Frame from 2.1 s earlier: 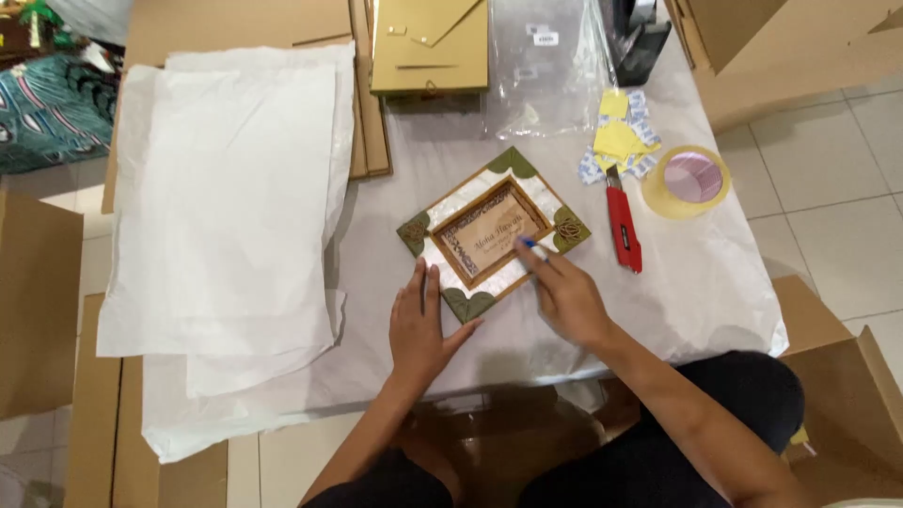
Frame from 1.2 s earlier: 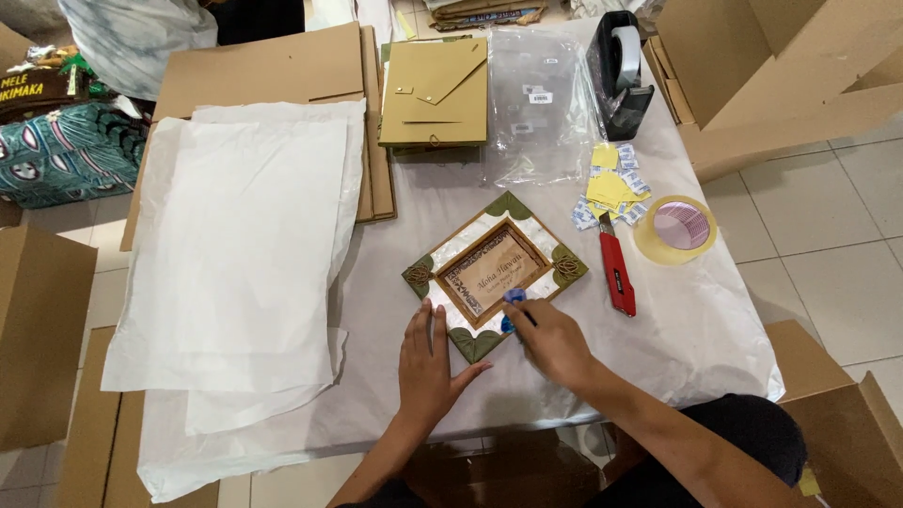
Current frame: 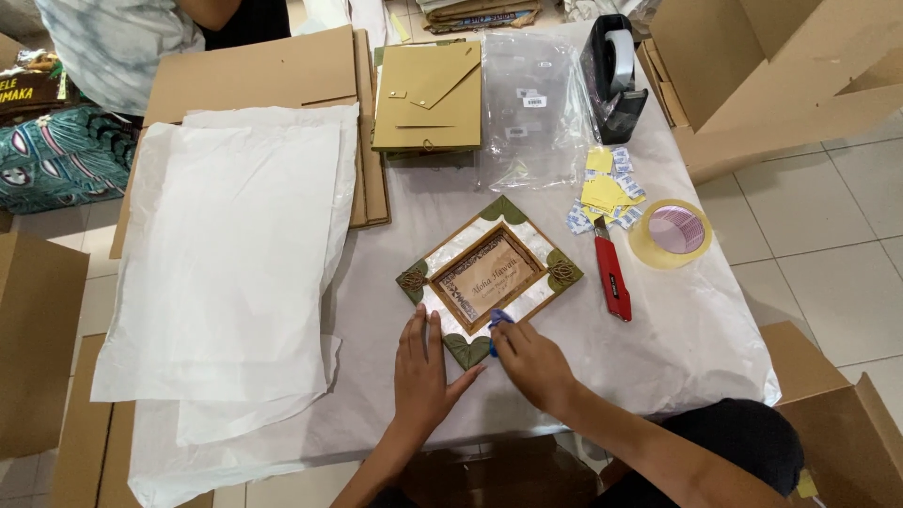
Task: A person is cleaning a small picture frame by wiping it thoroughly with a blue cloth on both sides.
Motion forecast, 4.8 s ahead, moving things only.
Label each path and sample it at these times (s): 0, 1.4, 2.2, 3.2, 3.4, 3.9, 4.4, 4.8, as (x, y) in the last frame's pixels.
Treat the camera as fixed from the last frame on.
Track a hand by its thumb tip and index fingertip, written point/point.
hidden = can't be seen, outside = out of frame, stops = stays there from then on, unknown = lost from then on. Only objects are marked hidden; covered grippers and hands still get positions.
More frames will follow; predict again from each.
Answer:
blue patterned cloth: (498, 327) (504, 332) (506, 316) (509, 310) (495, 327) (548, 285) (499, 321) (484, 340)
right hand: (517, 354)/(495, 327) (522, 342)/(505, 325) (510, 324)/(502, 322) (518, 322)/(507, 317) (503, 338)/(492, 336) (564, 298)/(548, 286) (505, 330)/(496, 326) (498, 346)/(486, 341)

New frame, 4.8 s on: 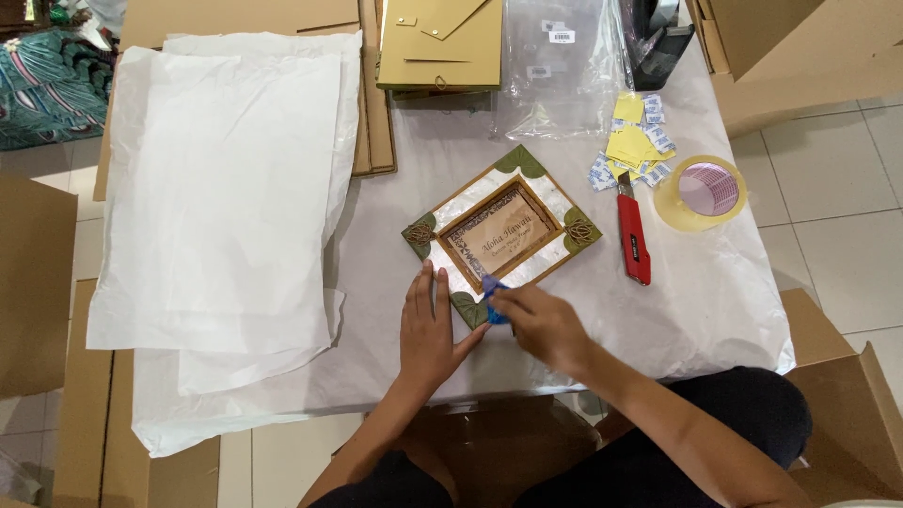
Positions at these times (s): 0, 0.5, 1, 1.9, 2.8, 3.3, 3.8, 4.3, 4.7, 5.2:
blue patterned cloth: (494, 299) (541, 253) (496, 294) (518, 277) (535, 256) (492, 289) (558, 241) (504, 267) (528, 275) (521, 259)
right hand: (508, 306)/(496, 300) (548, 265)/(538, 258) (502, 304)/(495, 301) (531, 286)/(516, 278) (542, 270)/(534, 260) (503, 304)/(491, 298) (573, 247)/(571, 240) (504, 293)/(505, 285) (549, 279)/(541, 271) (523, 282)/(509, 263)

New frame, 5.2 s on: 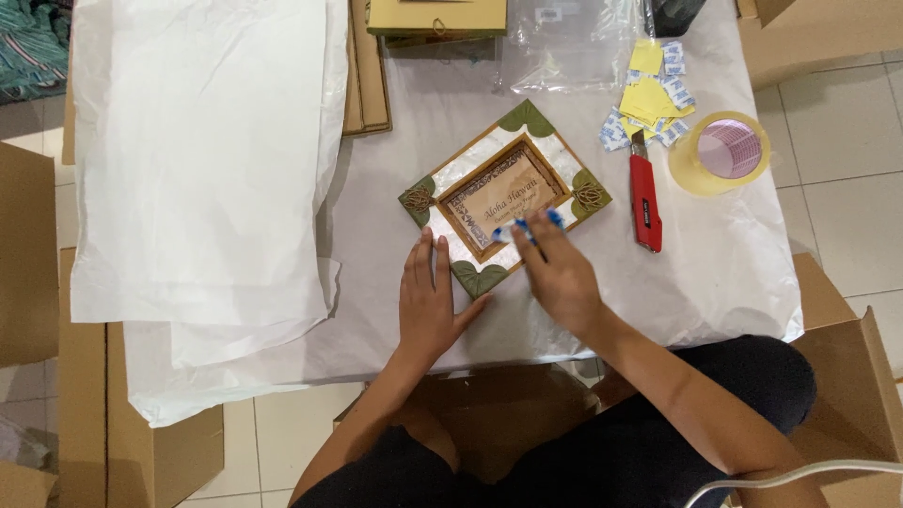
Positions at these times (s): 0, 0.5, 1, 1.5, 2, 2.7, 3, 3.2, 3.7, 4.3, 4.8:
picture frame with green corners: (504, 198) (507, 202) (510, 209) (511, 215) (509, 217) (507, 220) (504, 215) (500, 215) (502, 211) (510, 204) (515, 208)
blue patterned cloth: (526, 226) (501, 258) (537, 230) (509, 273) (530, 250) (535, 253) (534, 253) (544, 241) (550, 233) (532, 245) (550, 208)
left hand: (494, 295)/(442, 236) (493, 297)/(443, 238) (506, 316)/(462, 260) (499, 315)/(464, 259) (505, 219)/(509, 207) (553, 143)/(559, 144) (507, 100)/(509, 109) (456, 83)/(456, 97) (449, 128)/(444, 115) (478, 188)/(453, 168) (489, 208)/(458, 193)
right hand: (528, 249)/(513, 229) (521, 265)/(508, 253) (542, 246)/(531, 236) (523, 282)/(510, 272) (535, 266)/(522, 260) (543, 260)/(532, 262) (548, 261)/(531, 262) (552, 253)/(540, 245) (552, 243)/(549, 235) (538, 254)/(529, 252) (574, 218)/(557, 205)

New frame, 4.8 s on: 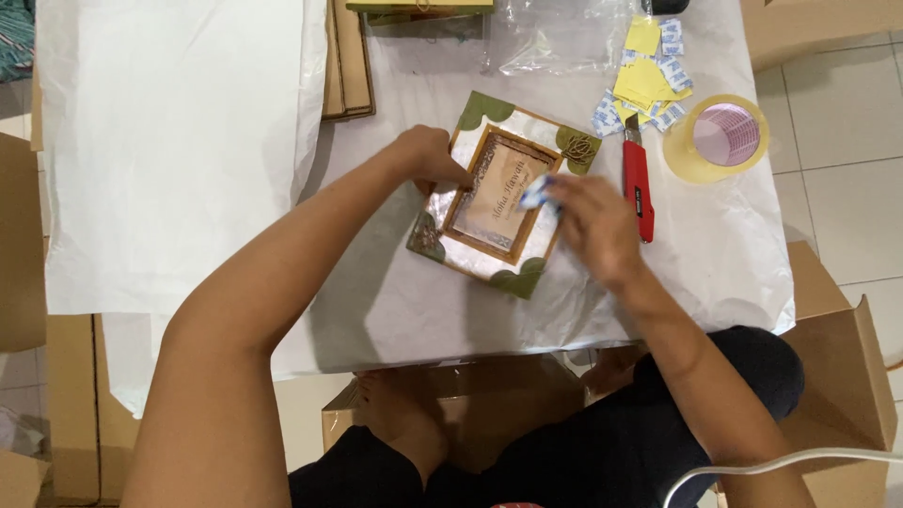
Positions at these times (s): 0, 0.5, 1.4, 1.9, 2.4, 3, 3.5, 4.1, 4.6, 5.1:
picture frame with green corners: (504, 193) (500, 190) (487, 190) stops
blue patterned cloth: (538, 193) (524, 185) (552, 142) (540, 185) (541, 247) (554, 171) (550, 234) (540, 202) (528, 250) (540, 267)
left hand: (477, 193)/(445, 177) (477, 187)/(434, 180) (465, 202)/(428, 116) (466, 201)/(426, 112) (466, 200)/(427, 114) (466, 199)/(426, 113) (464, 196)/(425, 113) (462, 195)/(425, 114) (456, 193)/(424, 106) (547, 270)/(558, 220)
right hand: (563, 205)/(545, 191) (536, 209)/(525, 185) (577, 167)/(558, 132) (558, 219)/(540, 200) (551, 249)/(541, 234) (543, 199)/(539, 164) (546, 249)/(536, 234) (555, 207)/(542, 188) (540, 258)/(537, 252) (563, 217)/(557, 200)

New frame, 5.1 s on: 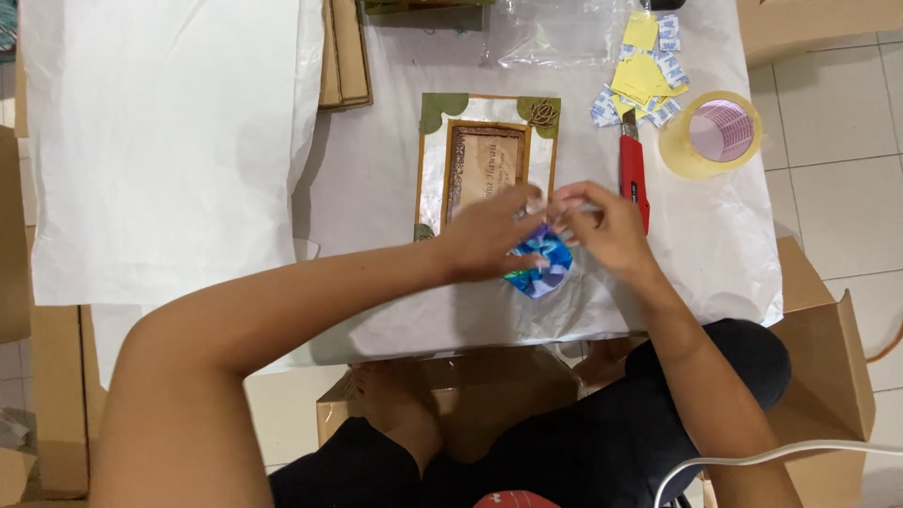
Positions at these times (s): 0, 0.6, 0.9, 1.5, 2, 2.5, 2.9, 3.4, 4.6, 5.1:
blue patterned cloth: (540, 261) (533, 250) (533, 242) (538, 235) (512, 252) (534, 253) (524, 255) (490, 256) (502, 256) (466, 263)
left hand: (547, 264)/(559, 214) (514, 261)/(525, 264) (521, 271)/(531, 265) (532, 245)/(548, 243) (480, 255)/(496, 260) (524, 265)/(542, 263) (505, 265)/(530, 260) (468, 261)/(487, 257) (489, 261)/(502, 262) (443, 259)/(454, 264)
right hand: (564, 211)/(557, 194) (536, 217)/(532, 187) (542, 209)/(538, 182) (544, 207)/(540, 179) stops

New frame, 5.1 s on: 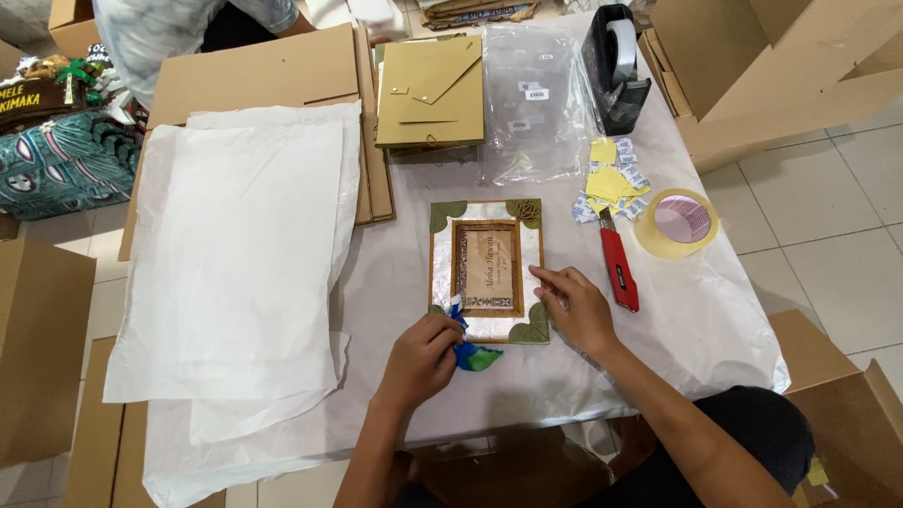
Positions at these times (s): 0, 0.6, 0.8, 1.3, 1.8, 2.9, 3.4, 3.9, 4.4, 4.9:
blue patterned cloth: (470, 344) (530, 333) (522, 333) (482, 343) (499, 329) (466, 329) (450, 301) (485, 297) (439, 302) (432, 308)
left hand: (449, 342)/(459, 346) (534, 340)/(544, 333) (521, 337)/(529, 335) (465, 339)/(480, 339) (493, 331)/(509, 331) (447, 333)/(462, 317) (468, 329)/(465, 295) (508, 333)/(526, 307) (445, 321)/(454, 304) (469, 335)/(480, 316)

